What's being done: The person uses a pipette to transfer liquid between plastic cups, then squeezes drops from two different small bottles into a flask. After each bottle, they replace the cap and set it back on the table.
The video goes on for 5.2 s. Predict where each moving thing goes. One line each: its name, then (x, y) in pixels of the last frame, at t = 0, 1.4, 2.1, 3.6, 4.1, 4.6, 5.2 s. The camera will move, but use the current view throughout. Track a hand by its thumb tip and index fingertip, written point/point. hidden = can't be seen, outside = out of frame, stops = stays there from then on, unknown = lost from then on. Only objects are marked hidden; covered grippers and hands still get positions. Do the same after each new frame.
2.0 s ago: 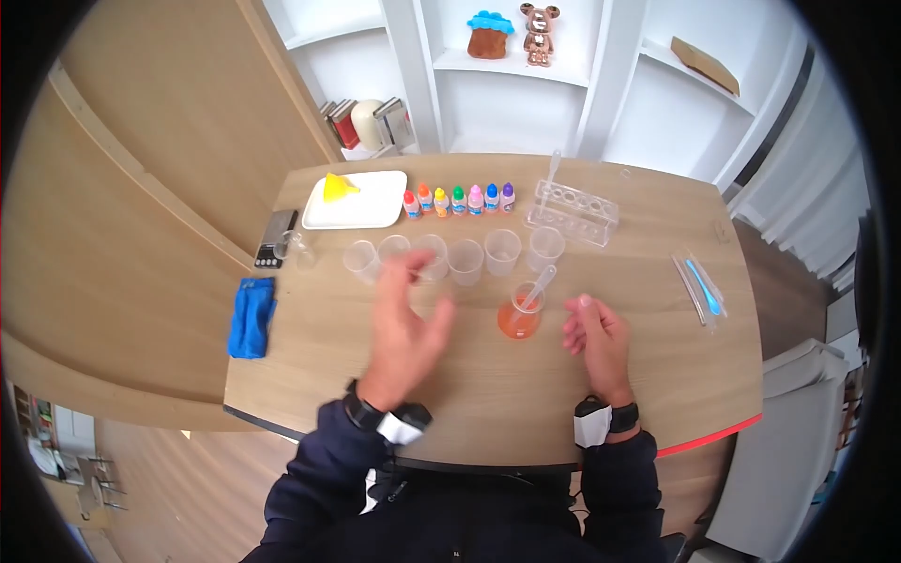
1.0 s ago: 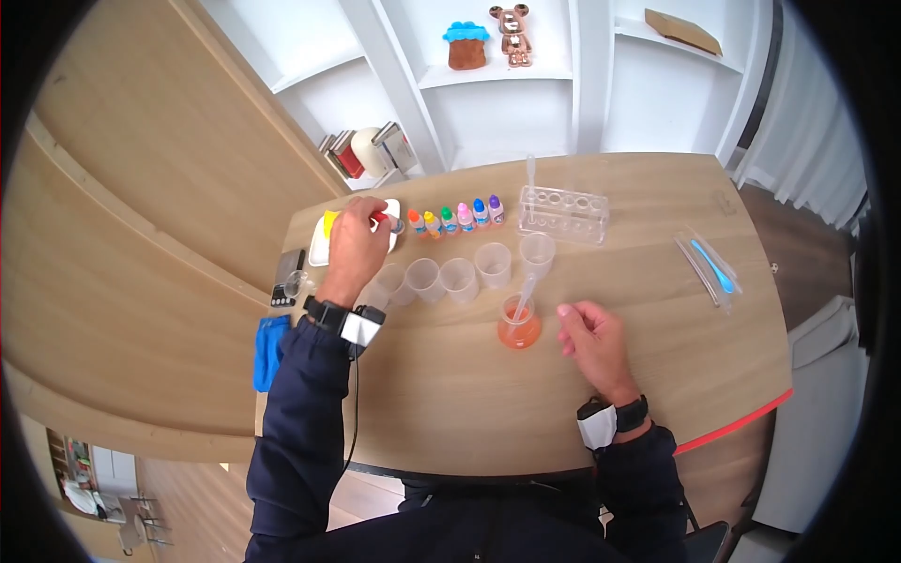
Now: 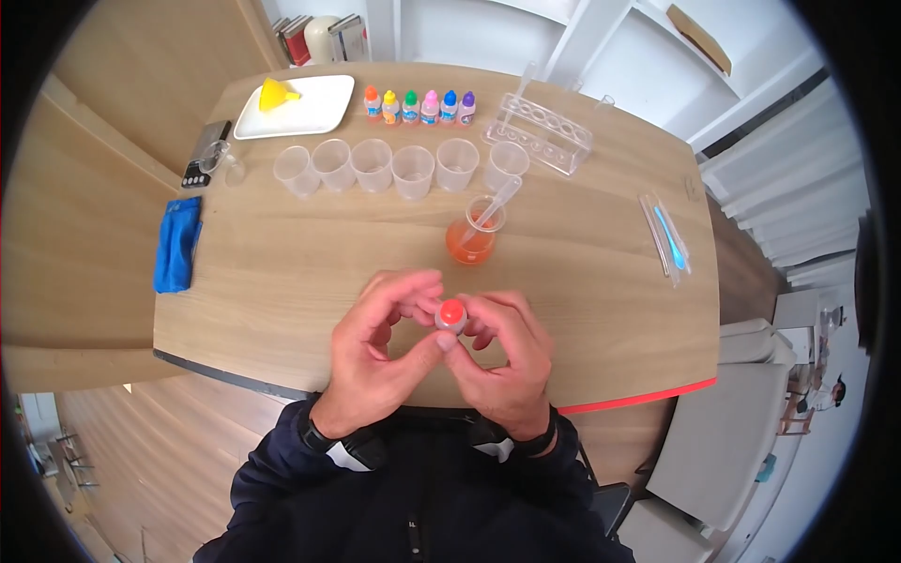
small dropper bottle with red cap: (450, 321) (417, 346) (419, 346) (480, 204) (476, 201) (449, 226) (456, 343)
red bottle cap: (450, 311) (444, 341) (449, 342) (542, 320) (542, 319) (546, 317) (490, 349)
left hand: (449, 339)/(441, 280) (430, 366)/(441, 324) (432, 368)/(442, 326) (441, 209)/(477, 180) (439, 208)/(471, 180) (434, 249)/(453, 208) (447, 358)/(466, 326)
right hand: (439, 333)/(460, 299) (456, 353)/(456, 323) (447, 356)/(445, 329) (526, 329)/(528, 312) (525, 330)/(527, 313) (530, 329)/(533, 312) (480, 362)/(482, 337)

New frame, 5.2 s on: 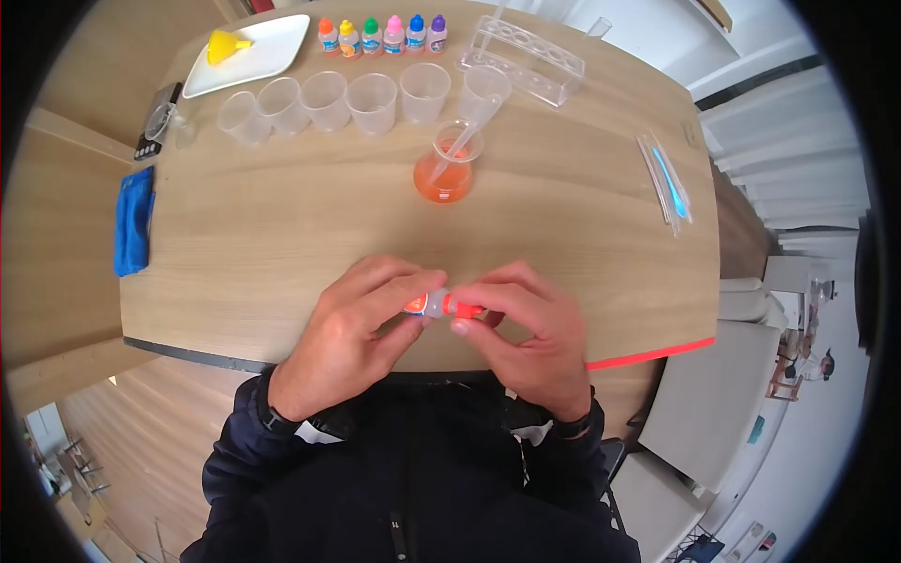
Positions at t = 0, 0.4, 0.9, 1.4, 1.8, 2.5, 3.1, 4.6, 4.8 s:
small dropper bottle with red cap: (425, 303) (389, 331) (381, 352) (400, 348) (400, 350) (263, 94) (308, 46) stops
red bottle cap: (467, 310) (428, 331) (422, 349) (422, 347) (436, 348) (248, 76) (299, 34) stops
small dropper bottle with orange cap: (328, 39) (328, 39) (328, 39) (328, 39) (328, 39) (328, 39) (328, 39) (413, 291) (419, 304)
orange bottle cap: (325, 24) (325, 24) (325, 24) (325, 24) (325, 24) (325, 24) (325, 24) (448, 283) (454, 295)
left hand: (418, 319)/(439, 280) (381, 346)/(406, 306) (384, 372)/(405, 332) (393, 364)/(415, 325) (398, 365)/(419, 327) (276, 110)/(265, 80) (313, 51)/(304, 35) (426, 309)/(430, 273) (426, 321)/(432, 282)
right hand: (458, 323)/(458, 294) (421, 345)/(425, 327) (407, 361)/(423, 349) (425, 361)/(441, 339) (431, 350)/(442, 337) (472, 313)/(475, 306) (476, 308)/(482, 307) (453, 309)/(469, 275) (442, 313)/(452, 284)

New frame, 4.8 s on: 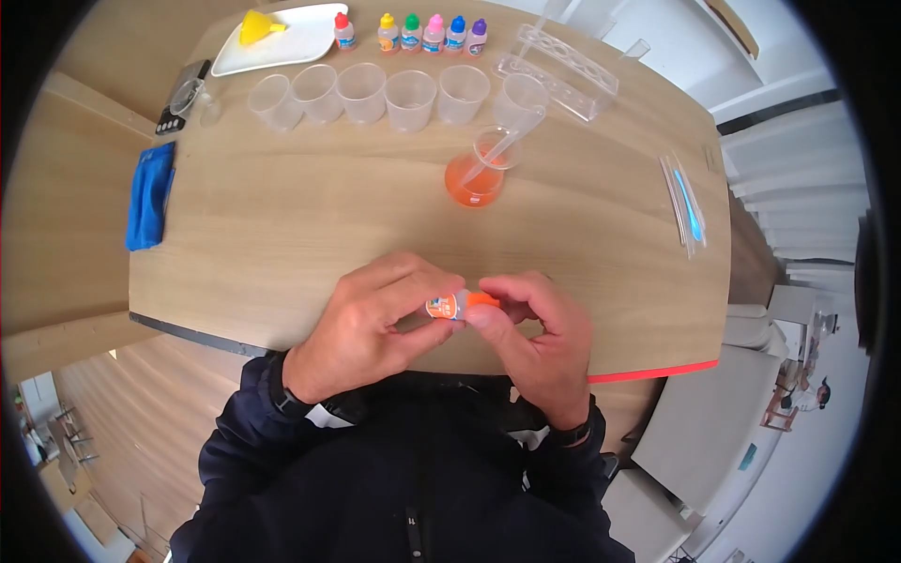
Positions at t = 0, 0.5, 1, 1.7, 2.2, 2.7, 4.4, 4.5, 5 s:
small dropper bottle with orange cap: (446, 305) (436, 312) (437, 314) (416, 239) (454, 142) (452, 141) (456, 140) (454, 140) (437, 207)
orange bottle cap: (483, 300) (470, 311) (469, 315) (540, 298) stops
left hand: (450, 323)/(461, 284) (439, 337)/(451, 293) (438, 331)/(452, 293) (420, 262)/(429, 217) (444, 165)/(462, 120) (443, 159)/(462, 118) (438, 153)/(468, 115) (438, 154)/(467, 115) (442, 233)/(452, 191)
right hand: (468, 316)/(481, 288) (465, 323)/(468, 299) (469, 334)/(472, 288) (527, 305)/(534, 288) (530, 305)/(537, 290) (530, 307)/(538, 291) (531, 307)/(540, 292) (530, 307)/(540, 291) (526, 313)/(538, 293)

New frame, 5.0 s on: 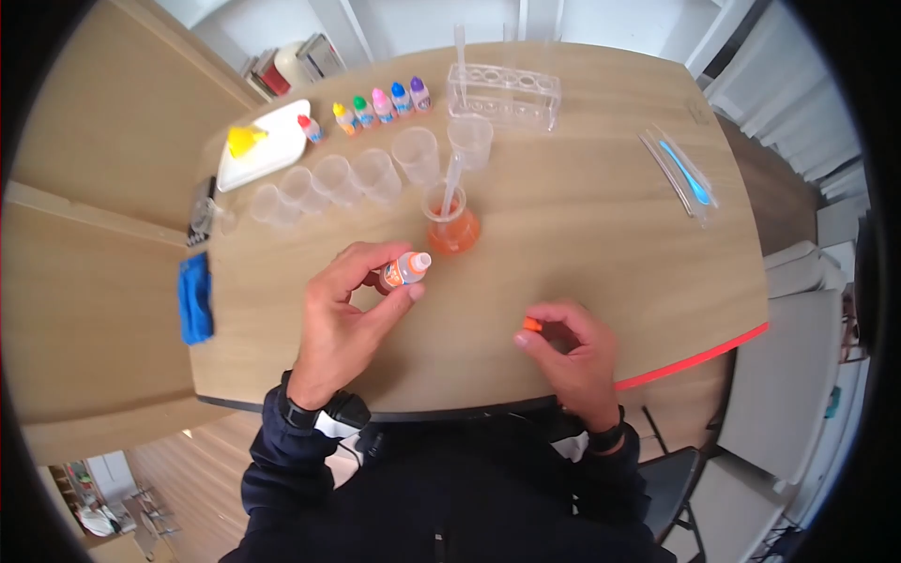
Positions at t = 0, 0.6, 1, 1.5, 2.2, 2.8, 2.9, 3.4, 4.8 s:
small dropper bottle with orange cap: (404, 269) (436, 353) (447, 359) (448, 364) (438, 354) (435, 345) (407, 318) (312, 117) (328, 124)
orange bottle cap: (532, 324) (467, 351) (466, 357) (464, 364) (458, 352) (450, 341) (418, 315) (299, 96) hidden
small dropper bottle with yellow cap: (346, 121) (346, 121) (346, 121) (346, 121) (346, 121) (346, 121) (346, 121) (346, 121) (313, 111)
yellow bottle cap: (338, 108) (338, 108) (338, 108) (338, 108) (338, 108) (338, 108) (338, 108) (338, 108) (303, 99)
left hand: (416, 289)/(412, 252) (438, 365)/(439, 333) (440, 371)/(442, 340) (442, 376)/(446, 345) (439, 362)/(442, 335) (438, 354)/(446, 328) (415, 327)/(416, 303) (310, 106)/(308, 97) (323, 110)/(309, 95)
right hand: (521, 338)/(528, 317) (469, 361)/(461, 339) (467, 359)/(486, 357) (464, 372)/(481, 359) (457, 356)/(474, 355) (455, 351)/(475, 345) (475, 344)/(492, 336) (525, 309)/(532, 320) (522, 308)/(532, 318)

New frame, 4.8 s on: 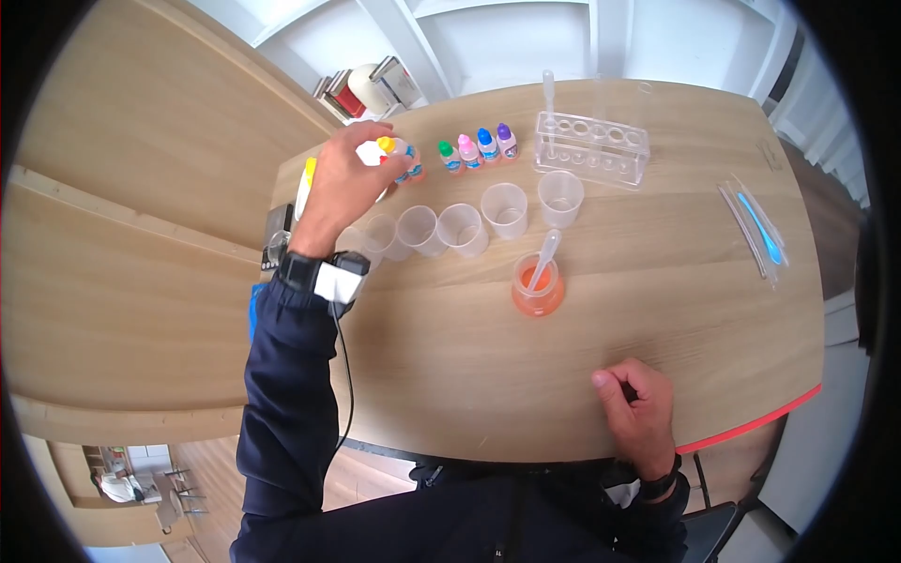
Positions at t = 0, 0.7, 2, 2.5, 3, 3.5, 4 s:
small dropper bottle with yellow cap: (397, 158) (513, 383) (519, 406) (486, 368) (497, 278) stops
yellow bottle cap: (386, 145) (530, 382) (547, 406) (604, 383) stops
left hand: (408, 159)/(392, 140) (522, 399)/(520, 369) (520, 418)/(522, 394) (486, 379)/(487, 356) (485, 292)/(491, 266) stops
right hand: (597, 377)/(605, 386) (551, 406)/(572, 387) (533, 422)/(539, 386) (590, 394)/(596, 373) stops

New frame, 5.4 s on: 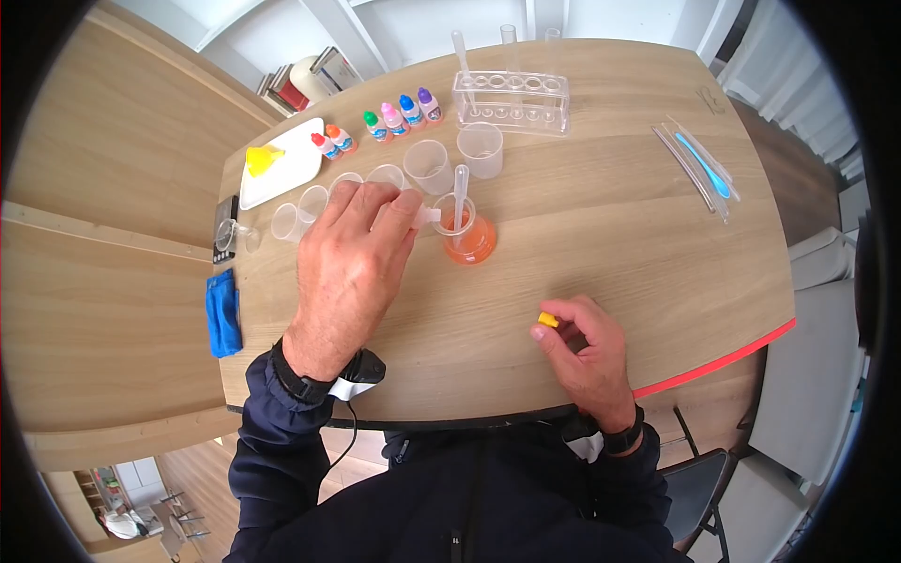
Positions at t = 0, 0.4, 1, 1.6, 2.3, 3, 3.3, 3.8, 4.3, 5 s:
small dropper bottle with yellow cap: (424, 215) (413, 220) (399, 227) (457, 350) (465, 361) (466, 362) (470, 370) (458, 363) (446, 348) (346, 130)
yellow bottle cap: hidden (547, 320) (550, 319) (484, 352) (489, 361) (491, 359) (491, 369) (478, 355) (457, 344) (335, 118)

